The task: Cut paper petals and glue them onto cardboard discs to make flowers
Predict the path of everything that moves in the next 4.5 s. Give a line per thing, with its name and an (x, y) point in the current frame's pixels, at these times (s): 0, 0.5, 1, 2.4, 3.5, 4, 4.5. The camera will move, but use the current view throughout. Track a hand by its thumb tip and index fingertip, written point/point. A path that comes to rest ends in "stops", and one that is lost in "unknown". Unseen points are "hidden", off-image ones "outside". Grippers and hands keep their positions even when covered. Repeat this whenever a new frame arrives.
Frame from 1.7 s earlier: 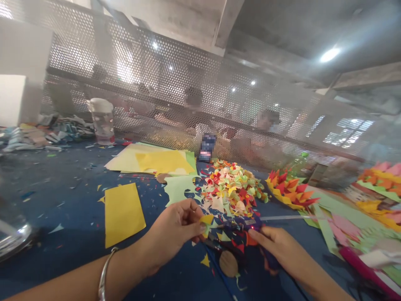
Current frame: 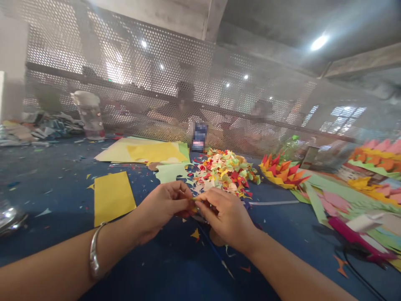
small yellow and green paper piece: (194, 202) (194, 200) (195, 201) (195, 197) (194, 198) (196, 193) (194, 192)
left hand: (202, 202)/(191, 201) (203, 201)/(192, 199) (200, 200)/(192, 200) (195, 192)/(191, 196) (195, 196)/(192, 199) (202, 199)/(191, 191) (202, 199)/(189, 196)
right hand: (199, 204)/(195, 206) (200, 203)/(198, 209) (201, 201)/(198, 205) (212, 190)/(204, 180) (204, 198)/(199, 201) (205, 197)/(201, 197) (204, 199)/(199, 197)

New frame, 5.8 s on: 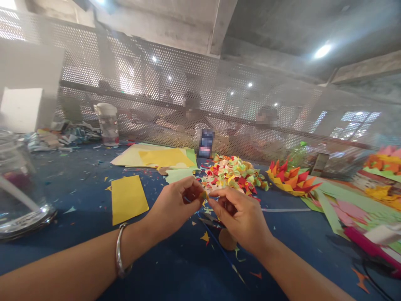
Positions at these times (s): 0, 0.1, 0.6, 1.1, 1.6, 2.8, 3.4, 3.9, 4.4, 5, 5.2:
blue hot glue gun: hidden hidden hidden hidden hidden hidden (254, 217) (268, 209) (283, 212) (268, 218) (260, 223)
small yellow and green paper piece: (205, 196) (205, 196) (205, 197) (208, 197) hidden (209, 201) (203, 197) (203, 196) (205, 198) (207, 203) (208, 207)
left hand: (204, 201)/(203, 199) (204, 200)/(203, 199) (203, 200)/(204, 199) (204, 197)/(207, 200) (201, 202)/(214, 197) (196, 202)/(203, 204) (192, 198)/(197, 199) (191, 197)/(196, 200) (194, 201)/(199, 201) (194, 204)/(200, 205) (193, 207)/(203, 210)
right hand: (212, 202)/(209, 199) (212, 202)/(209, 199) (214, 201)/(209, 198) (217, 201)/(211, 203) (216, 202)/(214, 208) (216, 200)/(216, 208) (252, 210)/(261, 220) (269, 217)/(271, 223) (290, 215)/(280, 217) (258, 226)/(260, 252) (251, 235)/(255, 254)

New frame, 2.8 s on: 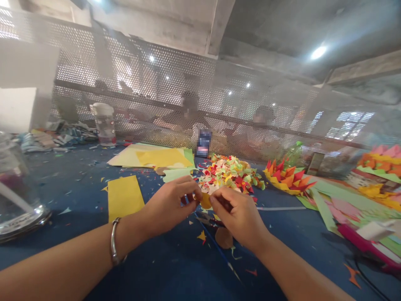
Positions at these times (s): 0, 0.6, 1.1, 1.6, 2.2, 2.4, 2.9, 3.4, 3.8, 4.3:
blue hot glue gun: hidden (250, 217) (264, 208) (277, 211) (263, 217) (255, 222) (250, 226) stops
small yellow and green paper piece: (206, 201) (199, 197) (199, 196) (202, 198) (204, 203) (204, 207) (206, 209) (205, 212) stops
left hand: (192, 202)/(200, 204) (188, 198)/(194, 199) (188, 197)/(193, 200) (191, 201)/(196, 201) (190, 204)/(197, 205) (190, 207)/(199, 210) (190, 213)/(199, 215) stops
right hand: (212, 200)/(212, 208) (248, 209)/(257, 219) (264, 216)/(267, 222) (284, 214)/(274, 216) (253, 225)/(256, 250) (247, 234)/(250, 253) (241, 238)/(236, 231) (240, 239)/(233, 233) (238, 239)/(233, 229) (240, 239)/(235, 229)

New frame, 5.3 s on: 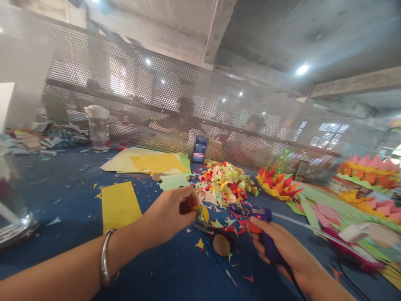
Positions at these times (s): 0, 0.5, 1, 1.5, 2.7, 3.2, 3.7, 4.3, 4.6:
blue hot glue gun: (256, 217) (245, 213) hidden hidden hidden hidden (232, 221) stops
small yellow and green paper piece: (204, 213) (204, 212) (203, 210) (202, 211) (202, 210) (204, 209) (182, 213) (175, 204) (175, 204)
left hand: (197, 216)/(196, 211) (202, 215)/(196, 213) (201, 213)/(196, 214) (203, 202)/(195, 214) (204, 200)/(199, 211) (204, 210)/(198, 216) (181, 207)/(175, 215) (173, 174)/(174, 181) (166, 178)/(166, 179)
right hand: (249, 216)/(255, 237) (242, 213)/(254, 231) (205, 217)/(209, 225) (206, 215)/(211, 230) (204, 215)/(207, 230) (206, 216)/(210, 231) (222, 203)/(225, 214) (244, 235)/(246, 244) (222, 253)/(220, 254)

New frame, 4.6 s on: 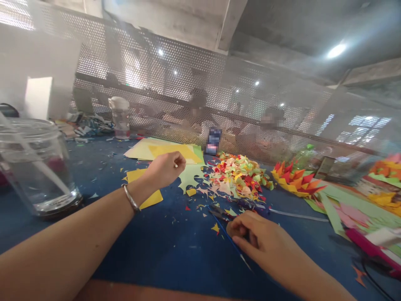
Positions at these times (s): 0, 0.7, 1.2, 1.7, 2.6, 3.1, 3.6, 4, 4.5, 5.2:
light green paper sheet with cutouts: (190, 175) (185, 155) (199, 155) (211, 164) (164, 139) (142, 126) (181, 159) (193, 165) (193, 167) (191, 168)
brown cardboard disc: (233, 228) (220, 232) (211, 234) stops
brown cardboard disc: (174, 165) (174, 165) (174, 165) (174, 165) (174, 165) (183, 170) (199, 177) (198, 187) (198, 189) (196, 192)
left hand: (184, 166)/(183, 167) (181, 157)/(176, 143) (198, 162)/(188, 149) (216, 179)/(201, 158) unknown
right hand: (238, 237)/(236, 238) (236, 222)/(233, 225) (215, 208)/(215, 214) (223, 175)/(223, 174) (185, 167)/(187, 167) (171, 163)/(173, 158) (200, 186)/(198, 169) (200, 196)/(196, 180) (199, 197)/(196, 180) (198, 200)/(195, 183)

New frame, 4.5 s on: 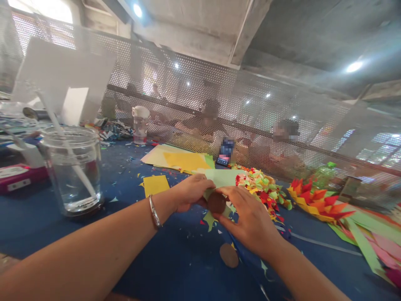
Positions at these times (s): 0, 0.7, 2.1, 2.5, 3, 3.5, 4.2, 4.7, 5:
light green paper sheet with cutouts: (219, 181) (217, 182) (235, 168) (229, 161) (227, 161) (233, 167) (232, 167) (230, 167) (230, 171)
brown cardboard disc: (217, 203) (215, 206) (228, 192) (225, 182) (224, 183) (228, 189) stops
dark-handled scissors: (246, 237) (246, 237) (246, 237) (246, 237) (247, 235) (265, 214) (254, 199) (249, 202) (252, 203)
left hand: (218, 185)/(214, 190) (217, 190)/(215, 193) (234, 198)/(233, 161) (231, 185)/(231, 178) (231, 186)/(230, 181) (233, 191)/(235, 187) (235, 190)/(235, 188) (235, 190)/(236, 188) (236, 193)/(234, 189)
right hand: (218, 212)/(216, 194) (217, 215)/(214, 197) (236, 192)/(240, 186) (243, 190)/(245, 186) (255, 244)/(256, 251) (271, 221)/(271, 234) (253, 203)/(261, 220) (247, 205)/(243, 212) (251, 207)/(248, 218)

